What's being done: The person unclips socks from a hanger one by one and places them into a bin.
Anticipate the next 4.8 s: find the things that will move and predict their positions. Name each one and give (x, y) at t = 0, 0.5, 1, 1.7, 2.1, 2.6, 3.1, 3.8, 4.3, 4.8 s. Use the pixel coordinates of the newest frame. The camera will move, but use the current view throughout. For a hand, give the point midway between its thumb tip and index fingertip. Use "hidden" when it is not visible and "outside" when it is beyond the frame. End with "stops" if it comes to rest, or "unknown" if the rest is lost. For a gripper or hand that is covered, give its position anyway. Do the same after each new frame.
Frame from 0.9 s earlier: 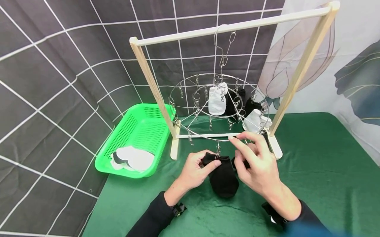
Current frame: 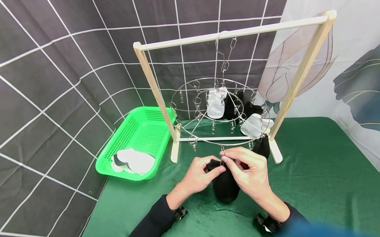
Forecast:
black sock: (225, 182) (208, 181) (145, 154) (136, 159) stops
black sock: (240, 166) (240, 166) (240, 166) (240, 166) (240, 166) (240, 166) (240, 166) (240, 166) (240, 166) (212, 164)
left hand: (228, 169) (208, 166) (136, 145) (120, 147) (139, 140) (216, 148) (209, 144) (197, 139) (200, 166) (218, 154)
right hand: (226, 158) (227, 158) (225, 158) (225, 158) (224, 159) (221, 159) (239, 151) (245, 142) (236, 144) (232, 148)

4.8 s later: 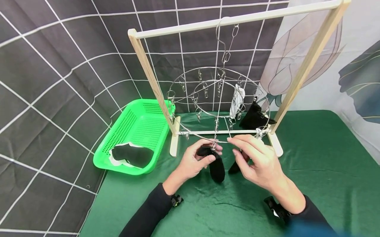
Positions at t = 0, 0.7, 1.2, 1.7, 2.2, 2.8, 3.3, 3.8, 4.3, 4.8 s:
black sock: (215, 164) (218, 168) (223, 173) (220, 175) (158, 144) (134, 154) stops
left hand: (218, 150) (220, 156) (224, 159) (221, 162) (148, 133) (115, 139) (180, 141) (212, 139) (198, 136) (187, 138)
right hand: (234, 145) (228, 149) (222, 153) (226, 154) (222, 156) (222, 156) (220, 156) (219, 155) (253, 138) (246, 142)

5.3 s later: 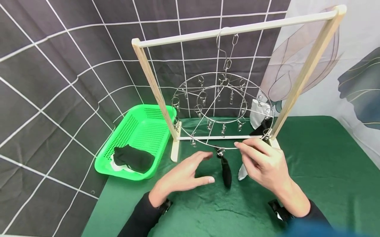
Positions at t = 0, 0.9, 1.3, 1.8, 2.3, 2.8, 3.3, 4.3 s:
black sock: (226, 170) (223, 179) (224, 181) (225, 184) (194, 168) (149, 145) (136, 157) (136, 157)
left hand: (215, 167) (223, 169) (225, 171) (227, 174) (198, 155) (136, 138) (119, 133) (200, 148)
right hand: (242, 147) (240, 146) (223, 156) (222, 160) (224, 161) (223, 161) (222, 161) (214, 162)

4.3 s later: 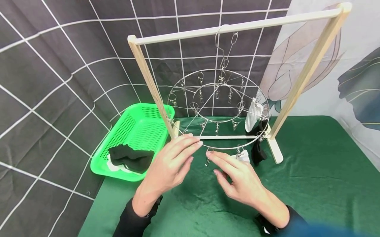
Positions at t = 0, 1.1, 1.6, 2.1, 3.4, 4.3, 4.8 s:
white sock: (242, 157) (242, 157) (242, 157) (242, 157) (223, 185) (226, 191) (183, 163)
left hand: (199, 150) (195, 144) (193, 141) (210, 183) (227, 170) (231, 173) (178, 146)
right hand: (213, 164) (243, 147) (244, 147) (239, 150) unknown

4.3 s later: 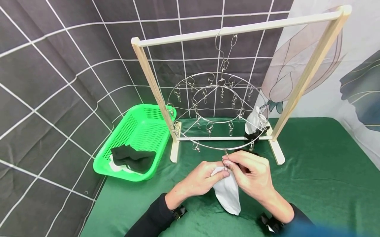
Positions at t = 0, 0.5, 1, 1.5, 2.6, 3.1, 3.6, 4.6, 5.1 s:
white sock: (227, 190) (184, 162) (133, 150) (135, 155) stops
black sock: (254, 162) (254, 162) (254, 162) (254, 162) (254, 162) (254, 162) (254, 162) (225, 175) (226, 183)
left hand: (232, 173) (180, 147) (124, 138) (108, 137) (218, 152) (207, 148) (203, 147) (228, 169) (227, 170)
right hand: (228, 162) (226, 161) (226, 162) (225, 163) (217, 167) (247, 148) (242, 150) (232, 156) (232, 154)

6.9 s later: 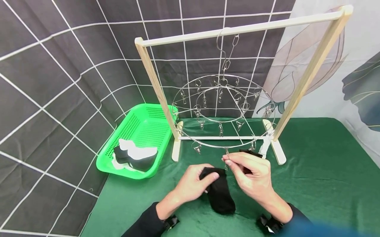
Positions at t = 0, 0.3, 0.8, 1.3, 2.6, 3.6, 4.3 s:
black sock: (219, 191) (172, 156) (137, 150) (141, 152) stops
black sock: (252, 155) (252, 155) (252, 155) (252, 155) (252, 155) (252, 155) (224, 172)
left hand: (219, 174) (165, 143) (124, 139) (123, 132) (207, 146) (211, 170) (227, 165)
right hand: (228, 161) (228, 162) (228, 162) (226, 162) (239, 157) (242, 146) (239, 148)

